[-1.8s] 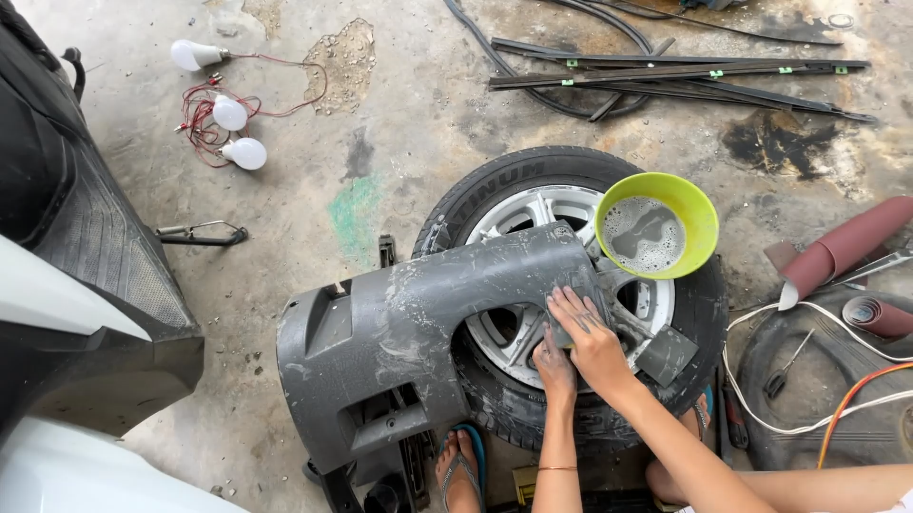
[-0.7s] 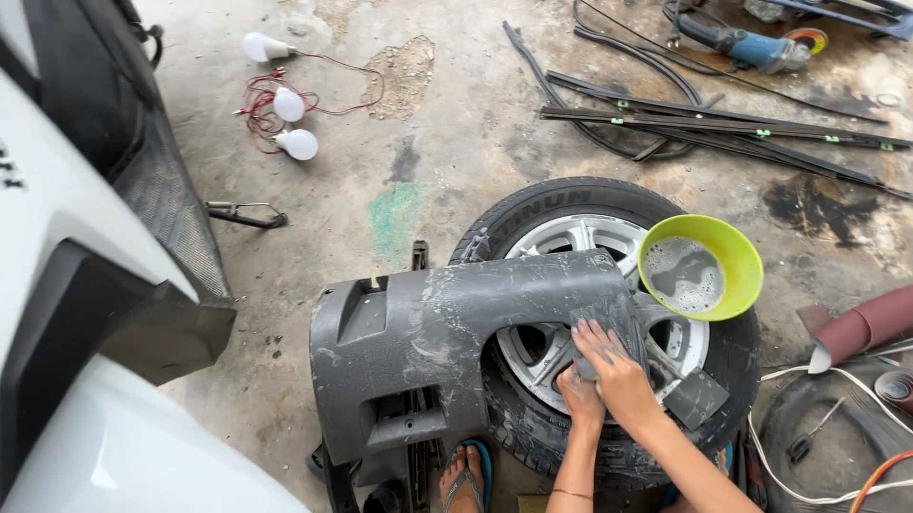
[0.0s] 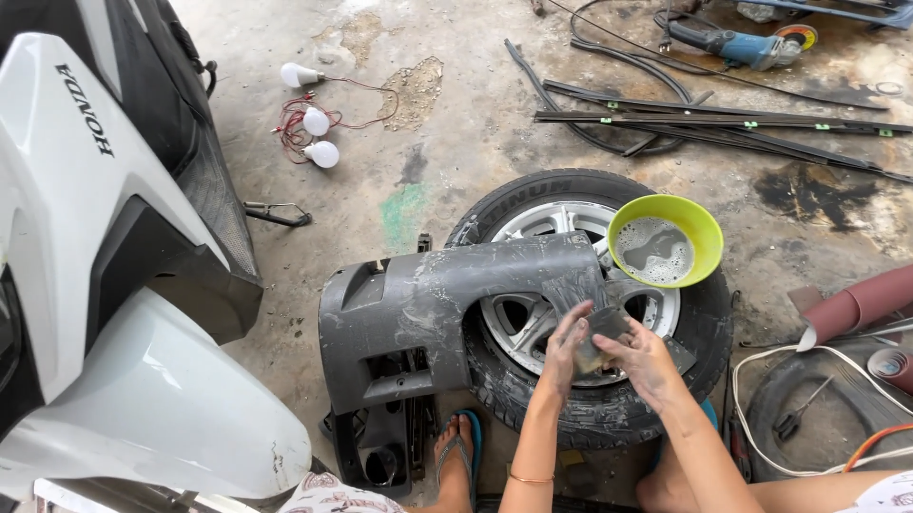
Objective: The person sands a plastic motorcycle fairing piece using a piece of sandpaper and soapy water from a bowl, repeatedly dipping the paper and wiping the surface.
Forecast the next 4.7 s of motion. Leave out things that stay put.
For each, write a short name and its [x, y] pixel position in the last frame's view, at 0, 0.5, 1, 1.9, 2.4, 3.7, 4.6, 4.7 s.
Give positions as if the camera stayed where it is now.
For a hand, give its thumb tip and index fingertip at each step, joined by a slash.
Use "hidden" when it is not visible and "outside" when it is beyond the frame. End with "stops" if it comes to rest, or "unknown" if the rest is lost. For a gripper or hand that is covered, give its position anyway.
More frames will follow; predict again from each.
folded grey sandpaper piece: [601, 336] [569, 296] [614, 310] [602, 333] [602, 332] [616, 333] [554, 291] [575, 320]
left hand: [592, 322]/[598, 302] [571, 284]/[573, 262] [599, 314]/[603, 302] [589, 323]/[578, 300] [580, 324]/[572, 295] [601, 348]/[608, 309] [567, 309]/[566, 284] [592, 336]/[587, 305]
right hand: [596, 338]/[601, 321] [617, 304]/[616, 300] [602, 313]/[601, 305] [599, 328]/[620, 322] [599, 337]/[623, 306] [631, 300]/[623, 308] [590, 298]/[590, 306] [591, 294]/[597, 314]

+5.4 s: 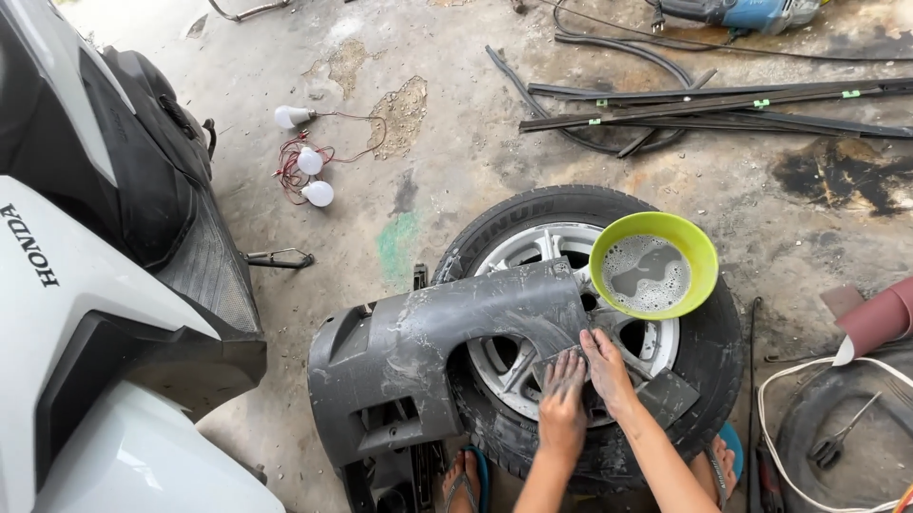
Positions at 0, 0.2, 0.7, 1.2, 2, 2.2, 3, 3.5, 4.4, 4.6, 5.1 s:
folded grey sandpaper piece: [565, 366] [503, 330] [551, 360] [512, 319] [557, 345] [561, 344] [545, 343] [593, 356] [556, 352] [557, 340] [569, 367]
left hand: [572, 384]/[583, 362] [506, 334]/[508, 305] [562, 368]/[571, 348] [522, 321]/[529, 299] [561, 356]/[578, 339] [562, 348]/[569, 324] [544, 357]/[561, 330] [594, 371]/[620, 353] [560, 366]/[574, 338] [551, 363]/[568, 323] [575, 374]/[580, 349]
right hand: [582, 338]/[591, 328] [578, 332]/[591, 352] [583, 332]/[574, 342] [577, 328]/[591, 328] [599, 381]/[586, 375] [589, 383]/[580, 370] [595, 404]/[603, 385] [598, 404]/[601, 384] [593, 404]/[600, 387] [597, 404]/[606, 386] [602, 407]/[612, 388]

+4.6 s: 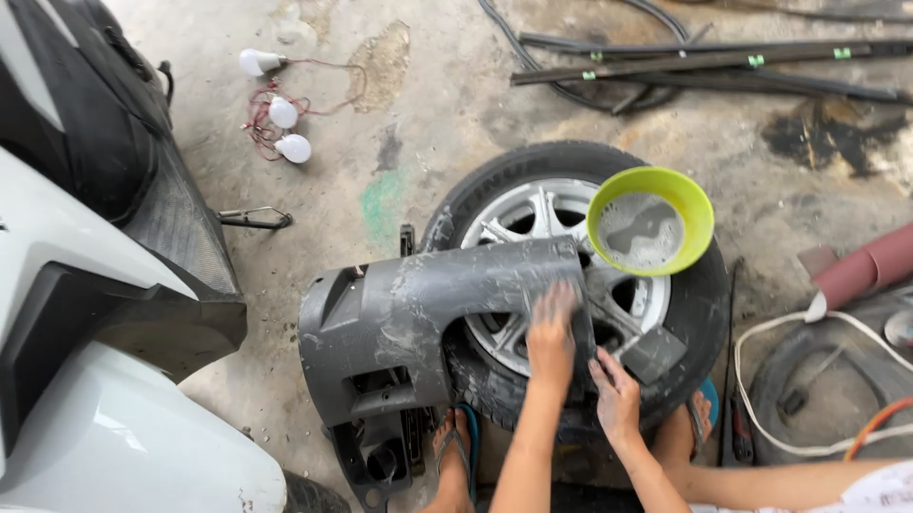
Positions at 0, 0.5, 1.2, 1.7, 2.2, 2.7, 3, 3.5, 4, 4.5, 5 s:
folded grey sandpaper piece: [556, 302] [567, 329] [567, 308] [544, 317] [556, 339] [587, 371] [577, 362] [561, 393] [560, 324] [571, 329] [582, 347]
left hand: [549, 325]/[569, 285] [572, 336]/[580, 311] [568, 318]/[585, 294] [549, 326]/[553, 304] [565, 350]/[569, 327] [595, 382]/[608, 363] [582, 369]/[595, 351] [571, 403]/[578, 385] [572, 331]/[579, 312] [583, 335]/[589, 315] [593, 353]/[597, 332]
right hand: [593, 365]/[600, 348] [597, 367]/[605, 350] [599, 364]/[606, 343] [600, 364]/[603, 346] [601, 367]/[599, 349] [642, 347]/[604, 344] [638, 349]/[606, 349] [593, 385]/[591, 361] [593, 402]/[591, 369] [641, 362]/[609, 359] [637, 361]/[610, 361]

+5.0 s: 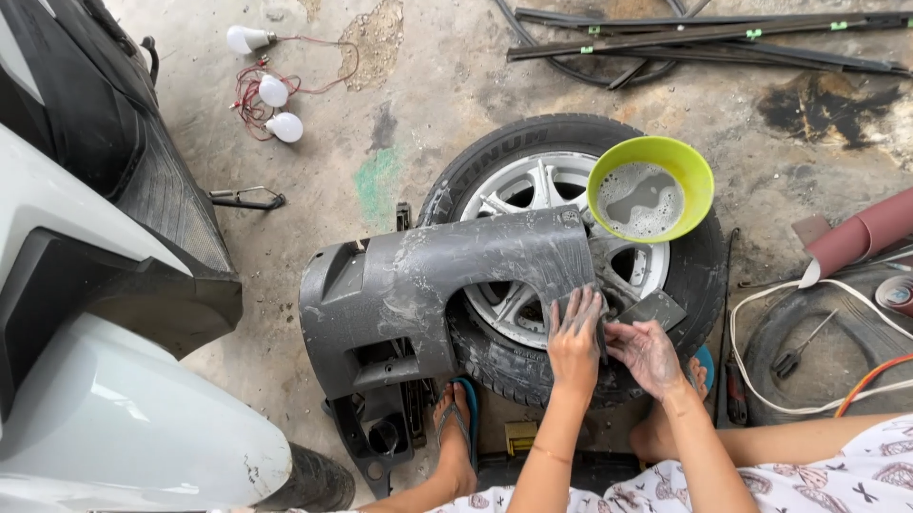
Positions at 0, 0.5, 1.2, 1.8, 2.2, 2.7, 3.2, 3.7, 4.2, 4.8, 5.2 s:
folded grey sandpaper piece: [582, 309] [590, 310] [601, 310] [618, 328] [607, 336] [612, 320] [609, 303] [603, 339] [599, 336] [596, 299] [600, 311]
left hand: [593, 315]/[597, 294] [580, 360]/[581, 338] [550, 293]/[541, 294] [550, 294]/[548, 303] [544, 303]/[554, 314] [548, 302]/[555, 315] [549, 305]/[556, 318] [547, 304]/[555, 316] [544, 301]/[551, 312] [543, 293]/[552, 307] [544, 299]/[556, 316]
right hand: [635, 325]/[608, 326] [646, 321]/[611, 322] [585, 317]/[614, 322] [598, 315]/[623, 333] [594, 320]/[607, 341] [602, 305]/[613, 318] [597, 288]/[611, 312] [592, 324]/[606, 349] [582, 322]/[599, 340] [583, 282]/[599, 303] [588, 298]/[599, 324]

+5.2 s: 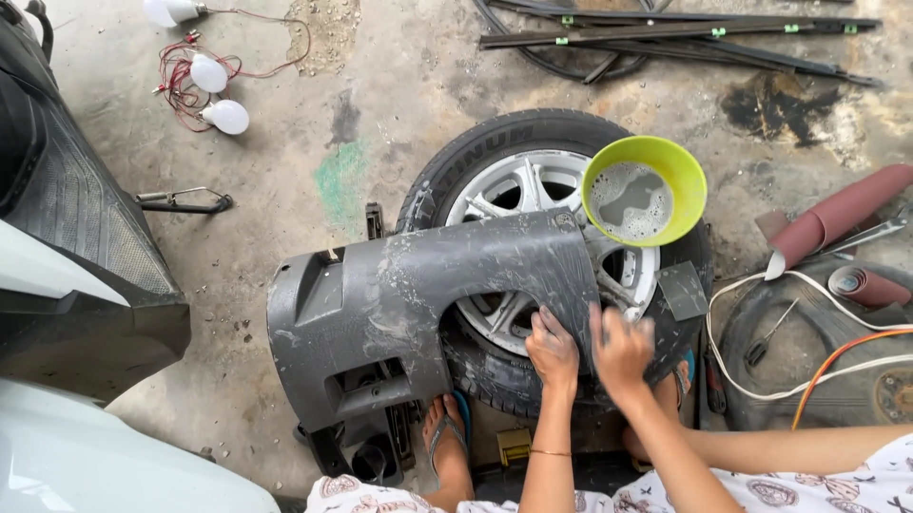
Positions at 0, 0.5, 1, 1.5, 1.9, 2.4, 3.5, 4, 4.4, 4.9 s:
folded grey sandpaper piece: [603, 322] [599, 334] [601, 282] [606, 260] [599, 254] [588, 239] [608, 337] [605, 322] [614, 349] [606, 347]
right hand: [590, 310]/[602, 336] [597, 333]/[605, 359] [598, 273]/[600, 296] [601, 246]/[601, 267] [598, 240]/[599, 267] [581, 228]/[584, 248] [610, 323]/[607, 328] [607, 303]/[606, 337] [613, 332]/[616, 359] [601, 332]/[608, 358]

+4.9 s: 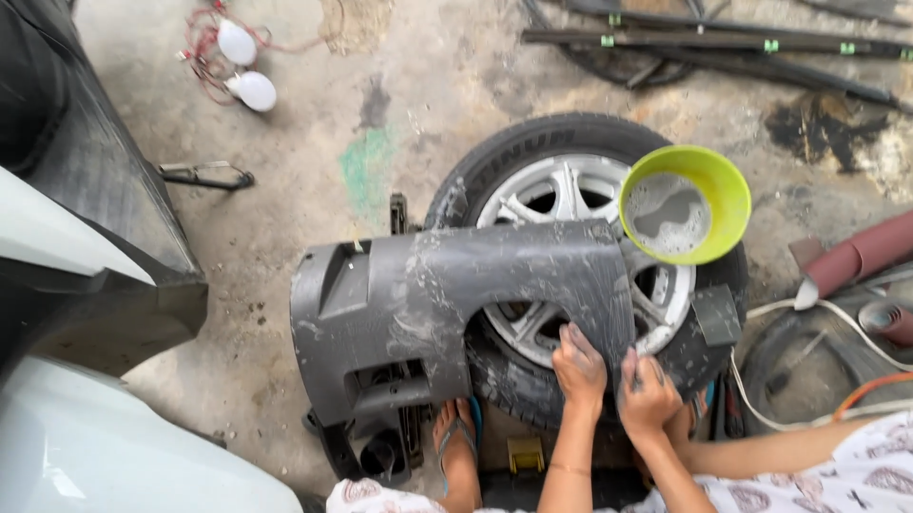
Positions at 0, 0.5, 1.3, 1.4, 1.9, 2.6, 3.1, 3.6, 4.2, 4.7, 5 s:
folded grey sandpaper piece: [635, 370] [634, 366] [634, 363] [636, 353] [637, 379] [640, 350] [639, 337] [635, 373] [667, 384] [634, 356] [634, 357]
left hand: [575, 330]/[581, 338] [571, 326]/[579, 336] [571, 332]/[579, 340] [572, 330]/[580, 339] [575, 330]/[579, 332] [577, 325]/[585, 335] [572, 328]/[583, 342] [582, 324]/[578, 330] [645, 393]/[572, 327] [576, 336]/[566, 319] [573, 336]/[566, 321]
right hand: [631, 355]/[635, 382] [627, 349]/[630, 365] [632, 347]/[630, 371] [640, 335]/[635, 364] [635, 361]/[635, 374] [641, 332]/[637, 355] [636, 324]/[636, 352] [633, 354]/[634, 372] [686, 355]/[660, 365] [629, 339]/[633, 358] [631, 343]/[631, 367]

